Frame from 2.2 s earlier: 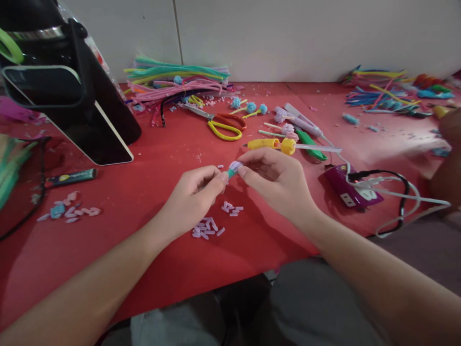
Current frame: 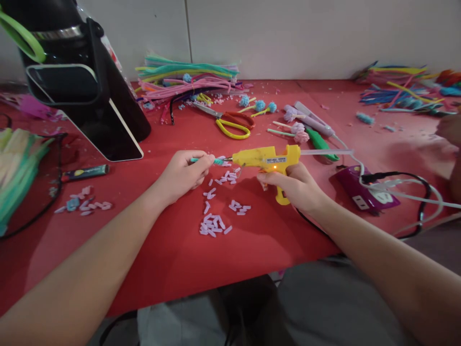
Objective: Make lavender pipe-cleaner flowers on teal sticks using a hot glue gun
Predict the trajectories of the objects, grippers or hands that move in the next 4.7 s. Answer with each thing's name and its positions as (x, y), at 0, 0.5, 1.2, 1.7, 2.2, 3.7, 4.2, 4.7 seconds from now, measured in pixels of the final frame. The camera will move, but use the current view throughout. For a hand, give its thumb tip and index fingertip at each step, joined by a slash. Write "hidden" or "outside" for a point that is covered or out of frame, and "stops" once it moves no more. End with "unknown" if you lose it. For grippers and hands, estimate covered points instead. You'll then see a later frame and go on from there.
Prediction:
lavender pipe-cleaner flower on teal stick: (220, 161) (220, 162) (222, 161) (223, 154) (223, 153) (234, 154) (237, 155) (241, 162)
yellow hot glue gun: (272, 161) (271, 160) (278, 158) (286, 147) (293, 145) stops
short lavender pipe-cleaner piece: hidden hidden hidden hidden hidden (233, 172) (241, 167) (248, 163)
left hand: (169, 151)/(154, 165) (168, 151)/(154, 166) (168, 151)/(154, 166) (168, 147)/(160, 165) (168, 148)/(163, 164) (182, 152)/(172, 173) (181, 152)/(177, 174) (184, 155)/(179, 176)
right hand: (213, 169)/(218, 177) (212, 170)/(220, 177) (217, 168)/(227, 176) (221, 156)/(232, 154) unknown

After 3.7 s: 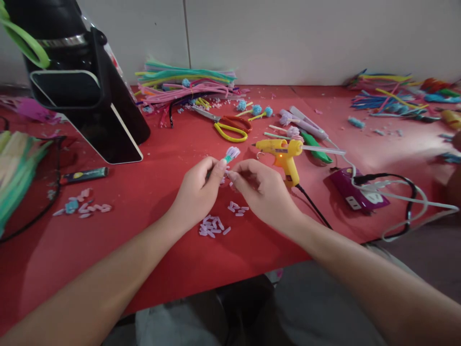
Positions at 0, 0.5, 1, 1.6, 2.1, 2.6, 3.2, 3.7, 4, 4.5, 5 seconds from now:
lavender pipe-cleaner flower on teal stick: (230, 157) (233, 158) (237, 164) (239, 169) (240, 168) (240, 171) (239, 172) (240, 171) (239, 171) (237, 168) (225, 157)
short lavender pipe-cleaner piece: (229, 174) (237, 169) (243, 165) (244, 166) hidden hidden hidden hidden hidden hidden hidden
left hand: (181, 154)/(171, 175) (179, 155)/(176, 176) (183, 158)/(178, 178) (188, 163)/(179, 182) (186, 162)/(177, 182) (187, 165)/(177, 184) (188, 164)/(177, 185) (190, 166)/(178, 186) (188, 166)/(178, 185) (183, 163)/(175, 182) (172, 153)/(166, 173)
right hand: (184, 167)/(185, 173) (195, 163)/(198, 170) (201, 159)/(202, 165) (204, 157)/(205, 162) (209, 154)/(209, 162) (200, 160)/(205, 170) (203, 160)/(206, 174) (206, 157)/(207, 169) (210, 152)/(217, 171) (218, 157)/(231, 174) (207, 173)/(216, 184)

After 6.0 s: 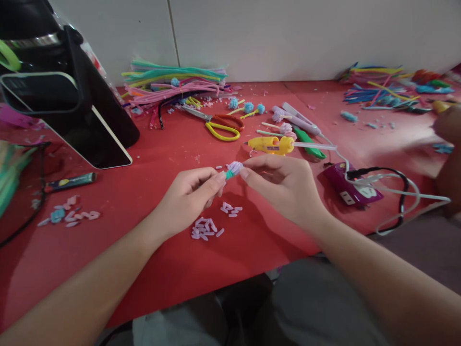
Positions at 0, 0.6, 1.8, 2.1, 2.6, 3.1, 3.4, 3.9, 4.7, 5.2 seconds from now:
lavender pipe-cleaner flower on teal stick: (232, 172) (232, 172) (215, 158) stops
yellow hot glue gun: (274, 146) (274, 146) (274, 146) (274, 146) (262, 155) (256, 158) (255, 158) (255, 158) (257, 156) (268, 150)
left hand: (179, 168)/(168, 192) (179, 169)/(169, 192) (159, 153)/(156, 176) (155, 152)/(150, 174) (154, 152)/(147, 172) (154, 152)/(145, 172) (156, 152)/(146, 172) (156, 152)/(146, 172) (155, 152)/(146, 172) (156, 152)/(150, 173)
right hand: (194, 165)/(191, 164) (191, 169)/(192, 165) (211, 184)/(251, 191) (221, 166)/(246, 171) (203, 164)/(204, 169) (199, 168)/(205, 180) (198, 168)/(207, 181) (199, 167)/(210, 181) (202, 167)/(212, 180) (212, 157)/(214, 156)

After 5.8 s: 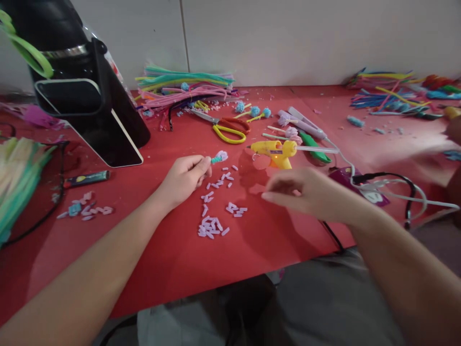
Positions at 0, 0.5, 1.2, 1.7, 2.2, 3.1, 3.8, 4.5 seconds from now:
lavender pipe-cleaner flower on teal stick: (218, 158) (218, 158) (227, 159) (231, 163) (235, 164) (231, 162) (237, 167) (238, 167)
short lavender pipe-cleaner piece: hidden (233, 204) (235, 186) (233, 180) (230, 181) stops
left hand: (164, 152)/(160, 170) (166, 152)/(161, 170) (174, 153)/(172, 175) (180, 158)/(176, 179) (186, 162)/(175, 184) (179, 156)/(177, 180) (185, 166)/(174, 187) (187, 162)/(174, 186)
right hand: (219, 189)/(227, 192) (192, 195)/(190, 199) (191, 180)/(188, 184) (189, 174)/(189, 177) (184, 178)/(186, 179) (192, 182)/(186, 182) (187, 183)/(185, 187) (189, 177)/(192, 184)

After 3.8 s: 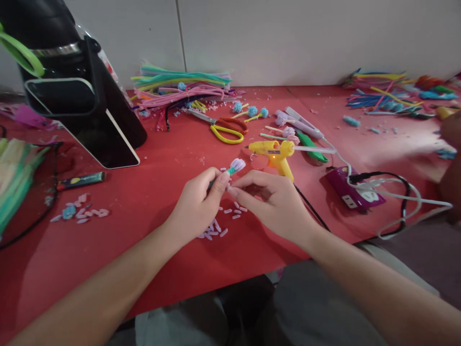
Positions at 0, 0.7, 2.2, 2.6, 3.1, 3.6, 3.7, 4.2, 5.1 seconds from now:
lavender pipe-cleaner flower on teal stick: (235, 168) (236, 168) (237, 180) (238, 179) (239, 180) (237, 179) (237, 179) (237, 180) (214, 163)
short lavender pipe-cleaner piece: (228, 186) (228, 185) (243, 180) hidden hidden hidden hidden hidden hidden
left hand: (183, 168)/(173, 188) (185, 164)/(172, 187) (184, 171)/(170, 193) (186, 173)/(170, 197) (188, 174)/(182, 194) (186, 173)/(177, 193) (187, 173)/(178, 193) (186, 174)/(178, 194) (161, 154)/(149, 172)
right hand: (185, 185)/(183, 189) (187, 179)/(190, 185) (198, 174)/(196, 171) (198, 172)/(197, 171) (200, 174)/(196, 169) (208, 171)/(201, 172) (207, 172)/(201, 174) (205, 172)/(199, 175) (211, 153)/(216, 155)

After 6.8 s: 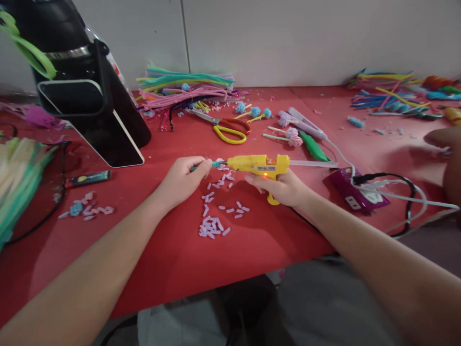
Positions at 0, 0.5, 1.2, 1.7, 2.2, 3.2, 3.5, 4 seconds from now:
lavender pipe-cleaner flower on teal stick: (217, 164) (217, 162) (218, 159) (220, 158) (231, 162) (234, 159) (233, 162) (238, 169)
yellow hot glue gun: (262, 166) (270, 164) (278, 152) stops
short lavender pipe-cleaner piece: (237, 165) (237, 165) (237, 165) (237, 165) (235, 169) (227, 178) (244, 168) (244, 167)
left hand: (165, 156)/(153, 172) (166, 154)/(154, 172) (166, 152)/(160, 170) (166, 151)/(162, 169) (177, 158)/(167, 178) (180, 156)/(168, 178) (179, 157)/(165, 179) (183, 163)/(172, 184)
right hand: (199, 172)/(207, 178) (208, 167)/(211, 171) (234, 177)/(267, 178) (188, 169)/(190, 174) (178, 170)/(186, 180) (180, 172)/(182, 178) (198, 159)/(200, 165) (200, 158)/(201, 164)

